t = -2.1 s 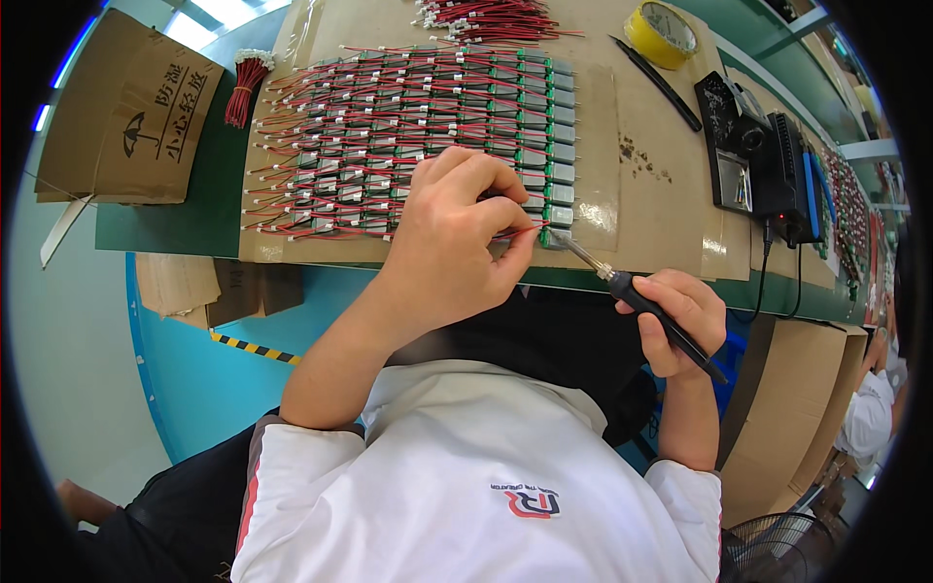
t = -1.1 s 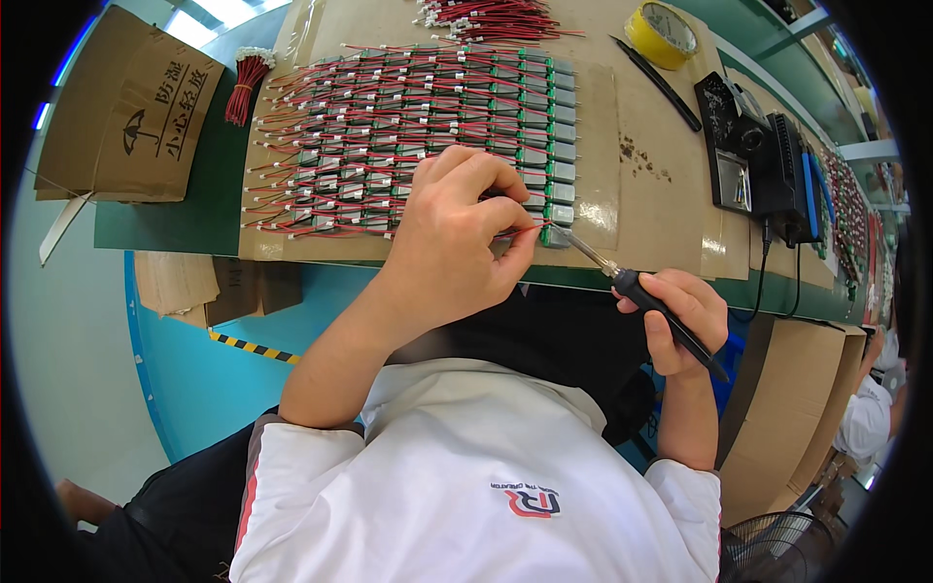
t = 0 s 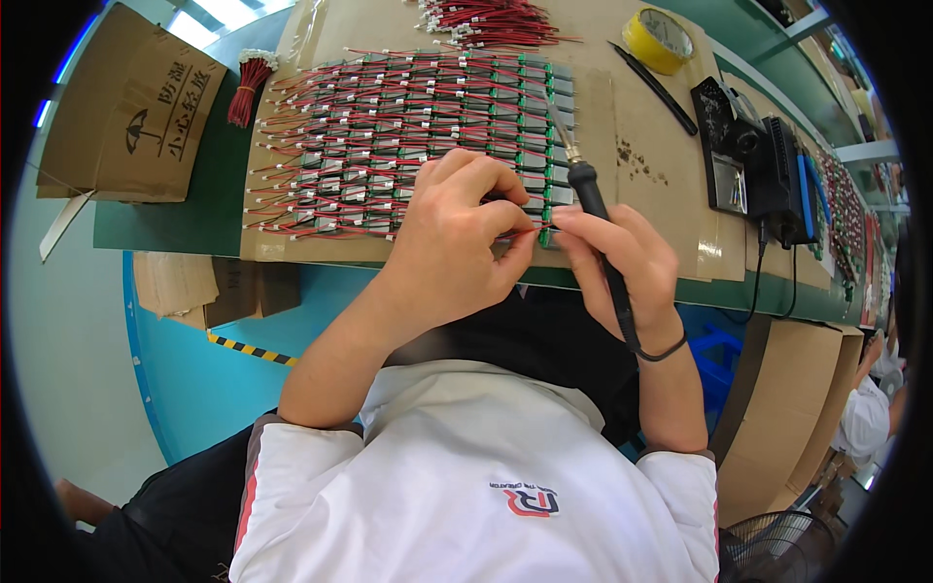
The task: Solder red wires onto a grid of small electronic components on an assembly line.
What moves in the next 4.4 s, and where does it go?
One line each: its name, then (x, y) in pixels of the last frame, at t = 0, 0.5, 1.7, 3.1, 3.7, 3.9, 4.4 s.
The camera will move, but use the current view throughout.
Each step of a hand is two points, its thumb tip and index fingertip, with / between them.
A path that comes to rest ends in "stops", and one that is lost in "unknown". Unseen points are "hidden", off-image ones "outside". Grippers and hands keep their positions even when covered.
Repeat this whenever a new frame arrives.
black soldering iron: (590, 200) (582, 206) (626, 320) (628, 319) (750, 231) (785, 207) (783, 211)
right hand: (572, 234)/(572, 216) (563, 238)/(561, 226) (632, 331)/(629, 300) (635, 332)/(631, 298) (748, 248)/(748, 218) (784, 213)/(784, 196) (783, 203)/(782, 192)

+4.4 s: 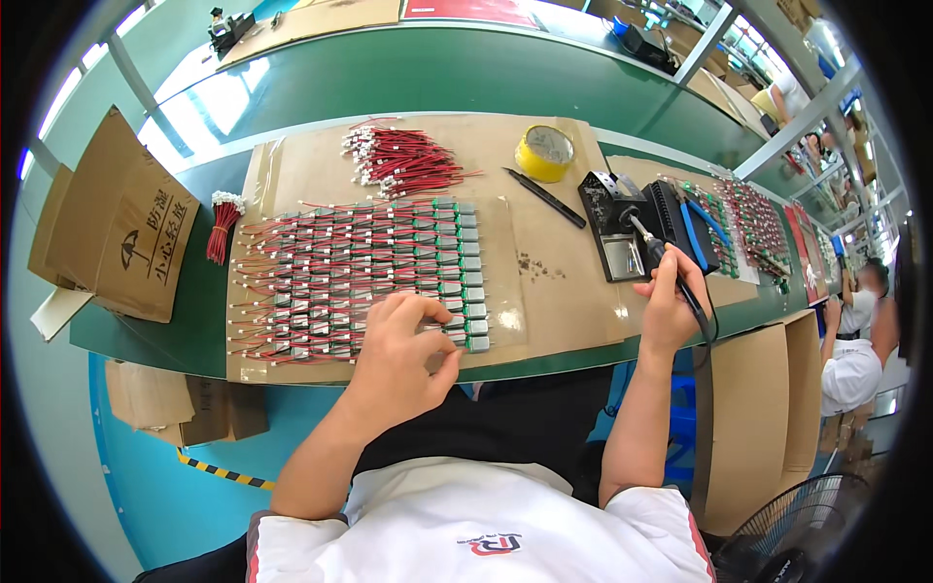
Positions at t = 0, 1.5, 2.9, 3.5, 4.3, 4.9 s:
black soldering iron: (666, 261) (633, 226) stops
sheet of wired battery components: (370, 281) (361, 286) (389, 278) (408, 275) (392, 277) (395, 272)
left hand: (452, 353)/(445, 354) (231, 345)/(218, 336) (237, 391)/(238, 372) (346, 267)/(307, 229) (184, 396)/(202, 400) (176, 440)/(176, 433)
right hand: (671, 252)/(670, 243) (534, 290)/(529, 311) (548, 280)/(545, 297) (530, 275)/(529, 249) (526, 257)/(521, 251) (531, 282)/(562, 250)

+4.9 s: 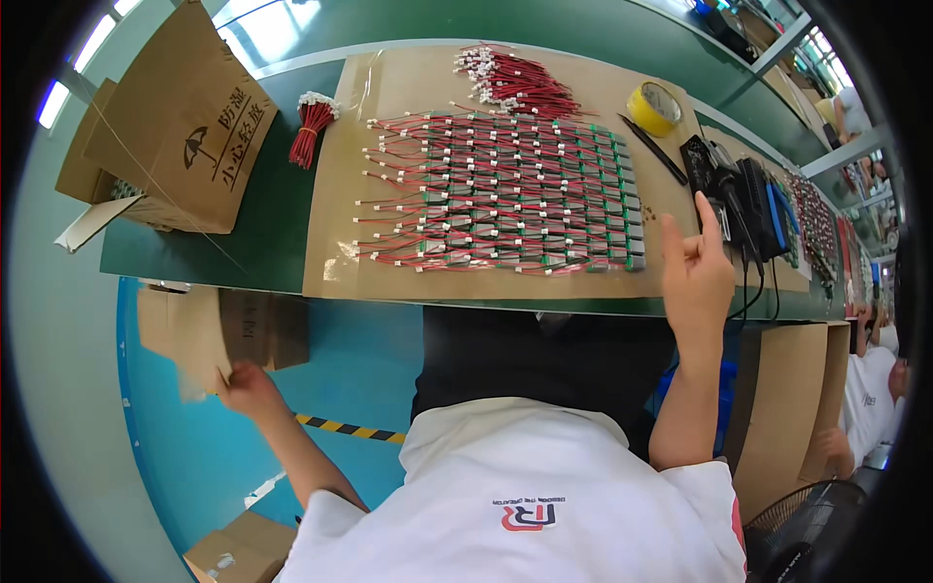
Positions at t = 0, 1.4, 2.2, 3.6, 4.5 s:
sheet of wired battery components: (513, 194) (518, 191) (519, 193) (534, 191) (528, 189)
flat brown cardboard sheet: (195, 335) (594, 398) (578, 409) (530, 377) (500, 354)
left hand: (216, 370)/(216, 362) (418, 275)/(408, 268) (409, 264)/(401, 265) (418, 215)/(420, 205) (415, 247)/(415, 237)
right hand: (655, 222)/(676, 199) (768, 363)/(749, 334) (741, 369)/(725, 343) (676, 364)/(674, 341) (628, 375)/(633, 356)

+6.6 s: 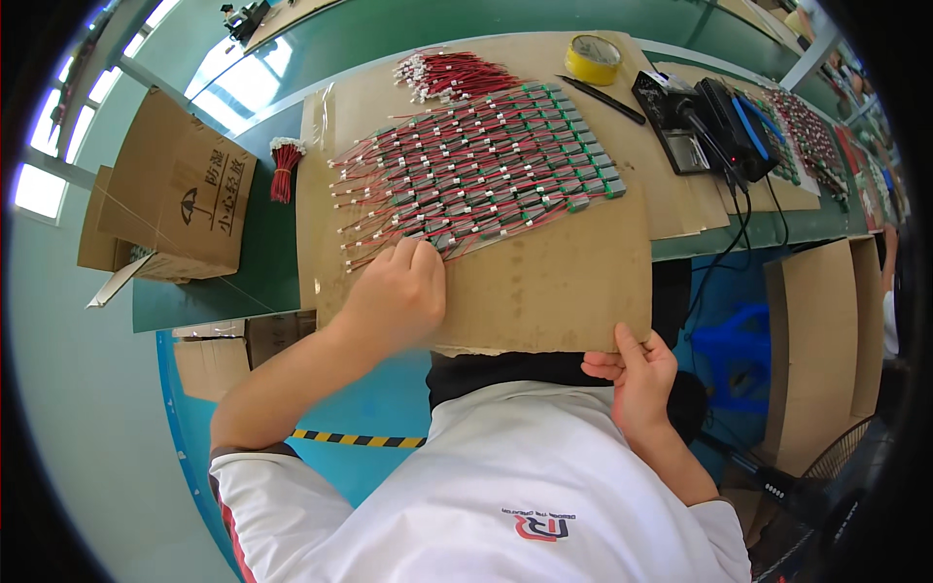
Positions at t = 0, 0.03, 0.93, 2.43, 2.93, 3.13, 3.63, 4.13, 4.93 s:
sheet of wired battery components: (481, 171) (479, 171) (486, 179) (491, 181) (495, 178) (494, 179) (499, 167) (501, 159) (541, 118)
flat brown cardboard sheet: (525, 262) (524, 262) (531, 193) (509, 184) (519, 179) (518, 180) (526, 172) (522, 168) (550, 137)
left hand: (417, 286)/(422, 268) (417, 284)/(423, 266) (398, 293)/(405, 277) (368, 229)/(394, 232) (378, 241)/(392, 231) (378, 246)/(388, 233) (369, 235)/(376, 213) (376, 210)/(386, 190) (436, 140)/(454, 132)
right hand: (621, 325)/(610, 327) (625, 320)/(613, 321) (658, 191)/(650, 200) (655, 201)/(634, 198) (653, 203)/(638, 186) (653, 201)/(640, 184) (661, 189)/(647, 174) (670, 184)/(656, 164) (716, 176)/(713, 161)

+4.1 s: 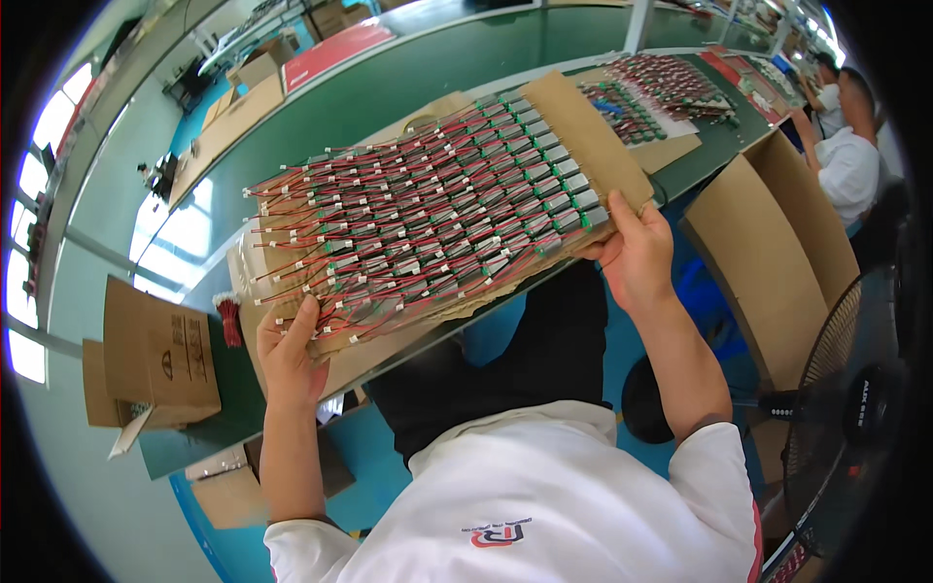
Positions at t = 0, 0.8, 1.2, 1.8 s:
sheet of wired battery components: (434, 211) (464, 159) (519, 148) (509, 158)
flat brown cardboard sheet: (459, 216) (478, 177) (528, 166) (517, 173)
left hand: (306, 301)/(313, 276) (356, 208)/(373, 196) (435, 198)/(442, 200) (415, 249)/(435, 252)
right hand: (616, 189)/(595, 175) (656, 167)/(647, 155) (689, 158)/(680, 155) (681, 170)/(682, 175)

